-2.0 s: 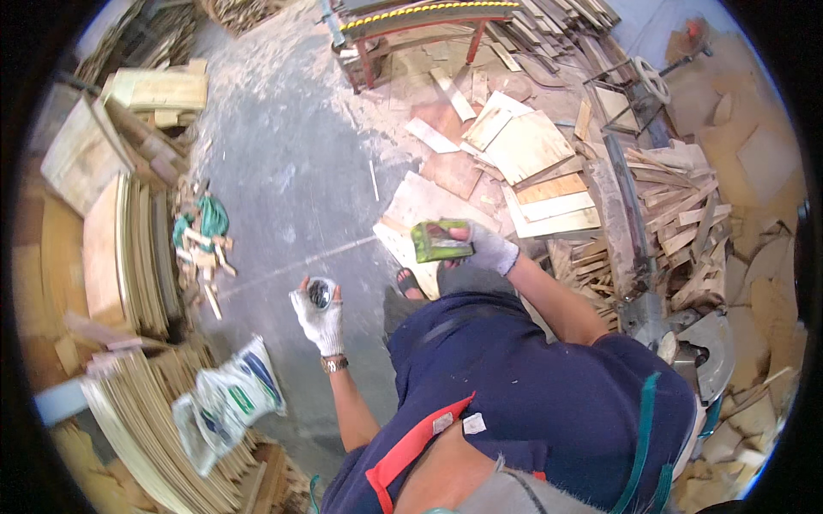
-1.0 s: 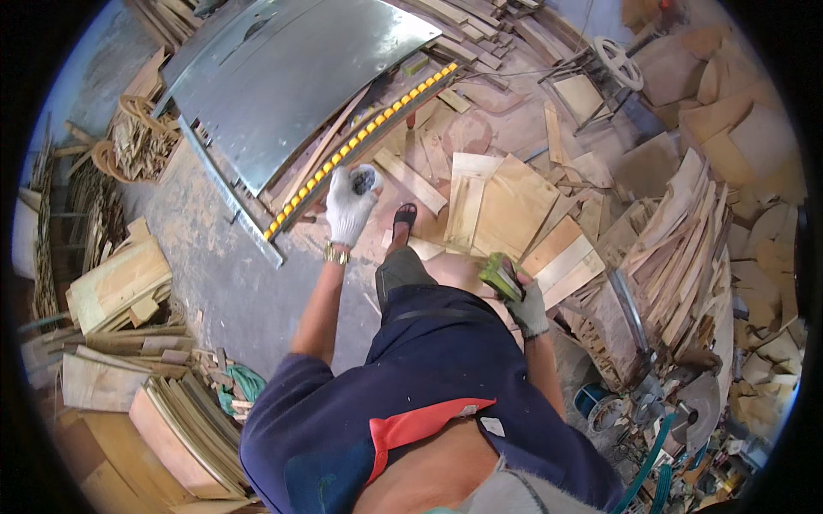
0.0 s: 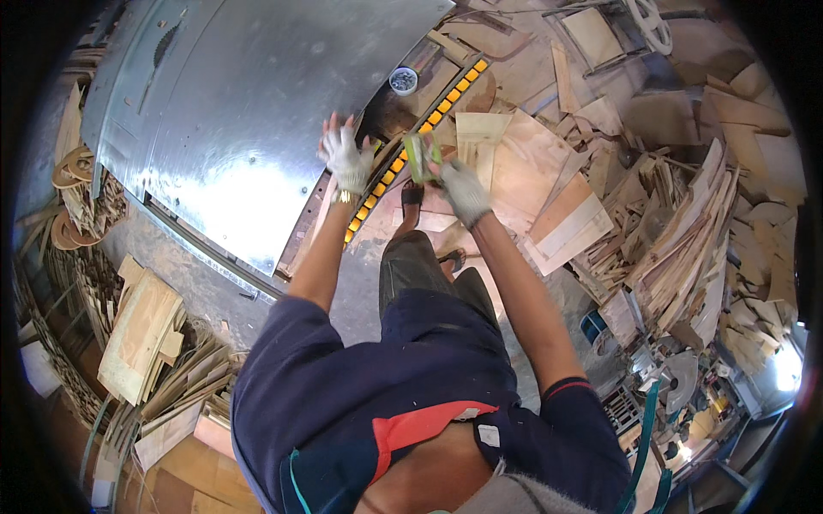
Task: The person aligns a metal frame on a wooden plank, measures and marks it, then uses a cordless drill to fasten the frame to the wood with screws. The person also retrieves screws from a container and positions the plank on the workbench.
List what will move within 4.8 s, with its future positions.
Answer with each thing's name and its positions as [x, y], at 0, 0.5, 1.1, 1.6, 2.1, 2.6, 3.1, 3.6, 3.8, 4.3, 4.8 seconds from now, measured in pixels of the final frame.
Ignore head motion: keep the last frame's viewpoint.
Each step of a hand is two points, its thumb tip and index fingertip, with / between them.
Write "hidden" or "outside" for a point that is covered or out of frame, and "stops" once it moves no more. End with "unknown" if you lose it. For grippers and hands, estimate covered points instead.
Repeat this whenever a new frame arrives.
green cardboard box: [420, 157] [397, 107] [360, 92] hidden hidden hidden hidden hidden hidden hidden hidden
left hand: [367, 140]/[353, 116] [354, 218]/[335, 205] [360, 114]/[355, 102] [528, 264]/[525, 254] [561, 369]/[560, 361] [593, 408]/[592, 404] [597, 370]/[595, 368] [579, 391]/[577, 387] [567, 411]/[567, 407] [539, 426]/[539, 422] [523, 432]/[524, 427]
right hand: [435, 162]/[433, 162] [391, 134]/[389, 127] [505, 321]/[502, 317] [437, 355]/[434, 351] [507, 384]/[505, 379] [514, 384]/[508, 380] [561, 426]/[559, 423] [539, 437]/[535, 435] [527, 440]/[521, 440] [493, 474]/[490, 473] [481, 506]/[475, 509]

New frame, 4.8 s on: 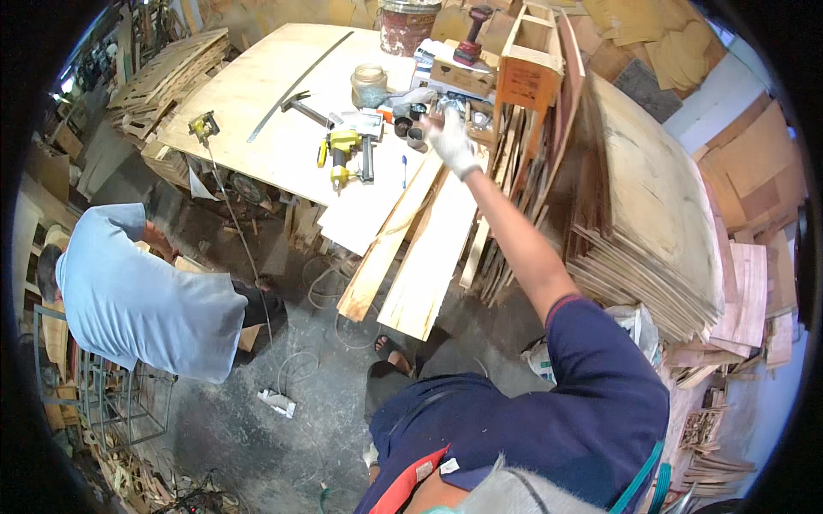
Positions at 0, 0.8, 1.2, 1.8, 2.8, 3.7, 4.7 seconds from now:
red and black cordless drill: [472, 35] [488, 53] [478, 32] [275, 318] outside outside outside
left hand: [373, 430]/[372, 432] [468, 445]/[468, 451] [489, 436]/[489, 441] [497, 456]/[497, 454] outside outside outside
right hand: [421, 121]/[440, 104] [473, 35]/[494, 47] [458, 25]/[465, 32] [253, 272]/[259, 272] outside outside outside

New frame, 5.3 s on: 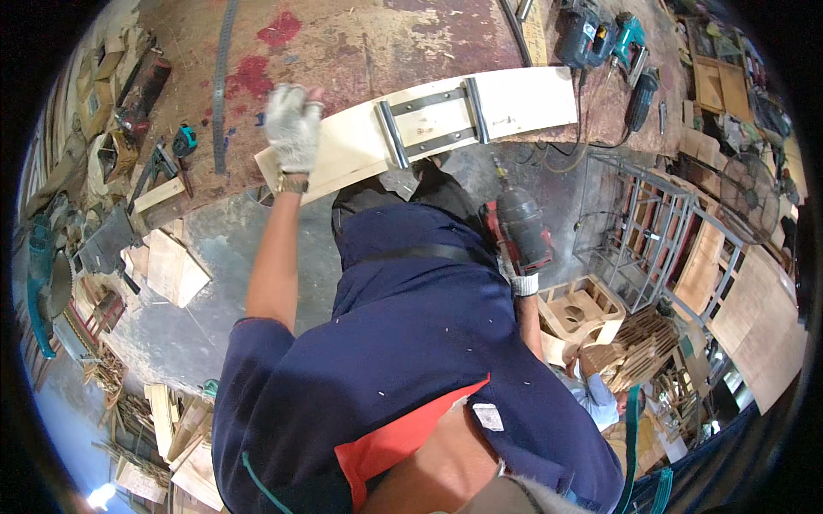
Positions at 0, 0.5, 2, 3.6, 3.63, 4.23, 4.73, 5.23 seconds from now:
red and black cordless drill: [519, 229] [510, 206] [504, 199] [504, 170] [504, 171] [499, 180] [498, 179] [491, 180]
metal frame with chrome tubes: [433, 122] [433, 122] [433, 122] [438, 129] [438, 131] [436, 142] stops
left hand: [326, 94]/[318, 94] [451, 134]/[460, 138] [458, 146]/[462, 147] [434, 150]/[431, 156] [434, 151]/[431, 157] [433, 163]/[427, 168] stops
right hand: [492, 242]/[515, 222] [491, 225]/[510, 189] [500, 211]/[506, 188] [494, 191]/[506, 181] [495, 191]/[507, 181] [494, 198]/[504, 187] [491, 201]/[502, 190] [490, 204]/[497, 190]

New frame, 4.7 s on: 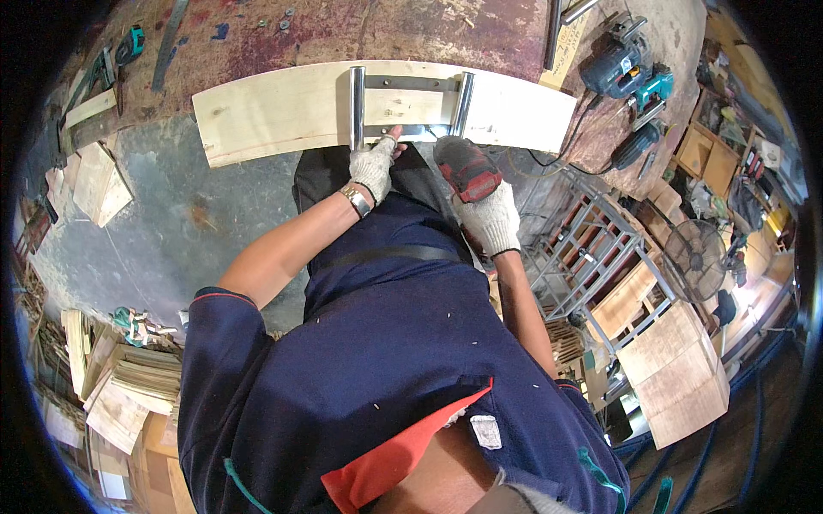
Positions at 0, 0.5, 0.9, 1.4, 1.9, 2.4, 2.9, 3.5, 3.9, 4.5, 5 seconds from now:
red and black cordless drill: [467, 170] [458, 168] [453, 179] [444, 180] [473, 147] [492, 156] [502, 175] [522, 125] [530, 120] [521, 135] [486, 129]
pale wooden plank: [390, 105] [390, 105] [388, 114] [389, 112] [402, 89] stops
metal frame with chrome tubes: [410, 108] [411, 105] [406, 117] [406, 114] [422, 95] stops
small screw: hidden hidden hidden hidden hidden hidden hidden [479, 38] [485, 43] [464, 51] [421, 74]
left hand: [399, 129]/[387, 130] [397, 127]/[390, 132] [394, 137]/[387, 138] [395, 136]/[389, 140] [408, 116]/[406, 122] [320, 60]/[311, 49] [306, 19]/[296, 23] [473, 24]/[481, 34] [467, 25]/[481, 32] [452, 43]/[464, 44] [434, 49]/[437, 55]
right hand: [452, 191]/[466, 181] [450, 194]/[461, 180] [447, 200]/[456, 180] [450, 198]/[461, 179] [476, 172]/[488, 155] [471, 174]/[493, 148] [469, 187]/[504, 162] [483, 145]/[509, 110] [493, 144]/[514, 109] [487, 152]/[501, 122] [456, 152]/[487, 109]

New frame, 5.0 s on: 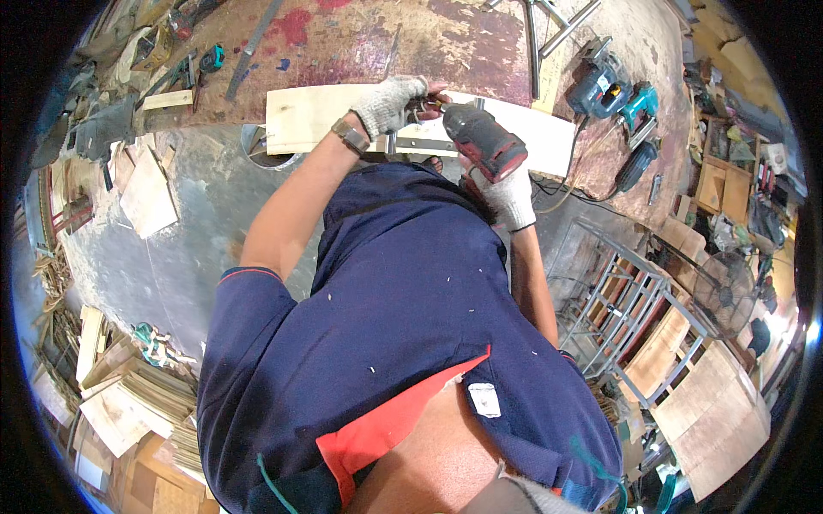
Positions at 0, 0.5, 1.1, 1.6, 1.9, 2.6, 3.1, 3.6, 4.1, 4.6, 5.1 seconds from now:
red and black cordless drill: [484, 143] [477, 145] [472, 150] [465, 133] [468, 134] [467, 130] [463, 130] [472, 130] [481, 134] [470, 129] [468, 122]
left hand: [437, 82]/[441, 88] [423, 85]/[432, 97] [420, 104]/[428, 108] [426, 116]/[426, 120] [428, 115]/[425, 124] [425, 113]/[429, 124] [349, 115]/[344, 112] [284, 118]/[272, 136] [277, 120]/[266, 135] [280, 121]/[271, 138] [301, 89]/[279, 86]
right hand: [459, 162]/[483, 128] [452, 163]/[477, 132] [447, 162]/[472, 134] [448, 152]/[477, 133] [451, 152]/[479, 134] [449, 149]/[477, 130] [447, 148]/[473, 133] [459, 149]/[484, 129] [470, 157]/[493, 128] [466, 148]/[480, 126] [451, 139]/[476, 113]

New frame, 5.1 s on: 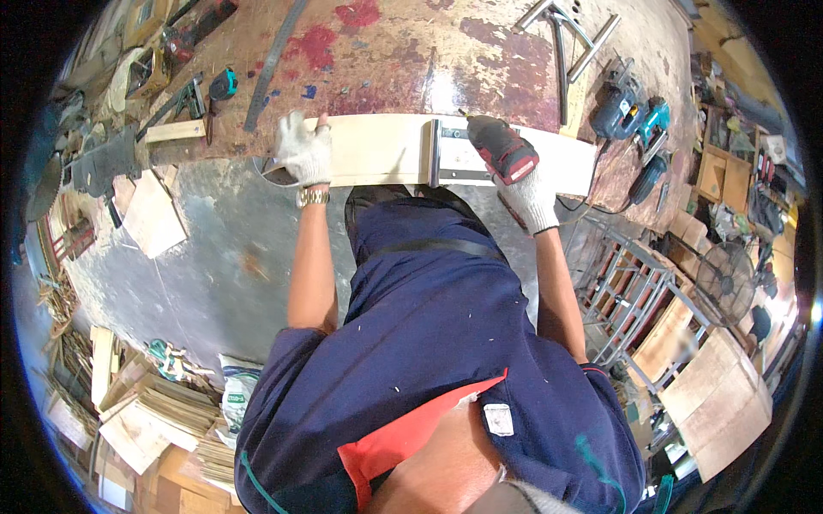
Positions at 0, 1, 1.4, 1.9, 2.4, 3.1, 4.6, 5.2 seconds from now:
red and black cordless drill: [503, 152] [517, 229] [515, 228] [513, 189] [520, 174] [527, 157] [527, 155] [531, 196]
pale wooden plank: [437, 150] [437, 150] [437, 150] [437, 150] [437, 150] [437, 150] [450, 148] [460, 150]
small screw: hidden [495, 166] [494, 167] [484, 148] [489, 143] hidden hidden hidden
left hand: [328, 116]/[303, 114] [496, 150]/[496, 161] [495, 151]/[495, 160] [477, 143]/[485, 146] [484, 144]/[488, 146] [276, 145]/[276, 160] [307, 137]/[297, 157] [364, 86]/[361, 82]
right hand: [488, 170]/[509, 141] [541, 239]/[532, 218] [535, 236]/[521, 213] [496, 202]/[516, 196] [502, 186]/[520, 180] [519, 174]/[528, 164] [526, 177]/[537, 156] [506, 212]/[530, 181]

